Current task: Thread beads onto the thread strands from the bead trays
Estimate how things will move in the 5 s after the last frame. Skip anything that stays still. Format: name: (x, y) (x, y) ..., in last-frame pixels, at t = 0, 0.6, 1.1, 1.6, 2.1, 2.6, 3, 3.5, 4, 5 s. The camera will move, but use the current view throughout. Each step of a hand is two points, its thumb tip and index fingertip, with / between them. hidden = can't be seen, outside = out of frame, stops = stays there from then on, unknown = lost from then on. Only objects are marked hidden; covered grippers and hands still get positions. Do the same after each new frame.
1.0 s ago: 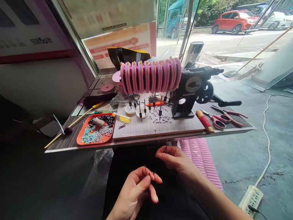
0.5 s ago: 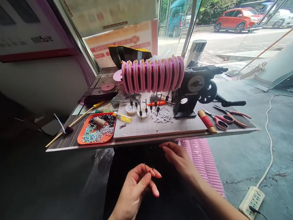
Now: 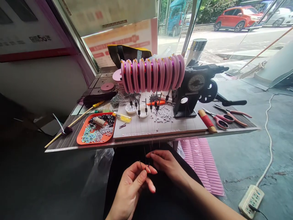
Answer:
left hand: (148, 168)/(150, 172) (147, 171)/(147, 174) (147, 170)/(148, 172) (147, 170)/(148, 171) (155, 161)/(155, 161) (145, 167)/(142, 159) (140, 125)/(140, 118) (137, 136)/(138, 139) unknown
right hand: (150, 154)/(146, 159) (157, 173)/(150, 184) (158, 172)/(152, 183) (158, 171)/(152, 181) (160, 155)/(158, 149) (158, 155)/(156, 158) (156, 162)/(156, 165) (157, 168)/(154, 170) (128, 202)/(132, 201) (130, 175)/(136, 182)

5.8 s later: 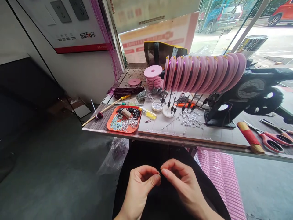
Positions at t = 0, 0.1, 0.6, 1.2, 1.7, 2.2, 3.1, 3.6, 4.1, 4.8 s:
thin dark thread strands: (168, 156) (169, 157) (171, 157) (172, 156) (172, 156) (174, 157) (176, 157) (177, 157) (177, 156) hidden
right hand: (162, 169)/(162, 174) (161, 170)/(160, 172) (161, 169)/(161, 175) (162, 168)/(162, 175) (162, 168)/(162, 174) (161, 172)/(160, 178) (162, 171)/(159, 177) (162, 172)/(160, 177) (163, 168)/(162, 174) (186, 130)/(183, 131)

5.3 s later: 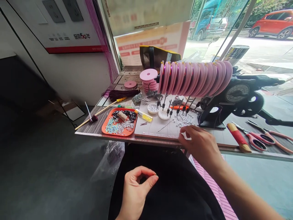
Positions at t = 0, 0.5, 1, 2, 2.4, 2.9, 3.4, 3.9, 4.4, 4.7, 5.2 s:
thin dark thread strands: hidden (163, 158) (159, 159) (160, 160) (161, 160) (162, 160) (161, 160) (171, 163) (163, 158) stops
small white bead: hidden (161, 173) (157, 174) (157, 174) (156, 176) (157, 175) (156, 177) (158, 185) (158, 173) stops
left hand: (158, 176)/(156, 176) (159, 178)/(158, 181) (159, 177)/(156, 181) (159, 177)/(157, 182) (158, 178)/(157, 185) (156, 176)/(156, 184) (156, 177)/(157, 183) (153, 171)/(155, 171) (157, 174)/(157, 174) (157, 175)/(157, 178) (156, 175)/(157, 180)
right hand: (184, 133)/(183, 134) (160, 172)/(161, 176) (157, 174)/(157, 177) (158, 174)/(158, 177) (156, 177)/(157, 182) (156, 176)/(158, 180) (155, 176)/(157, 181) (162, 183)/(157, 188) (158, 172)/(159, 176) stops

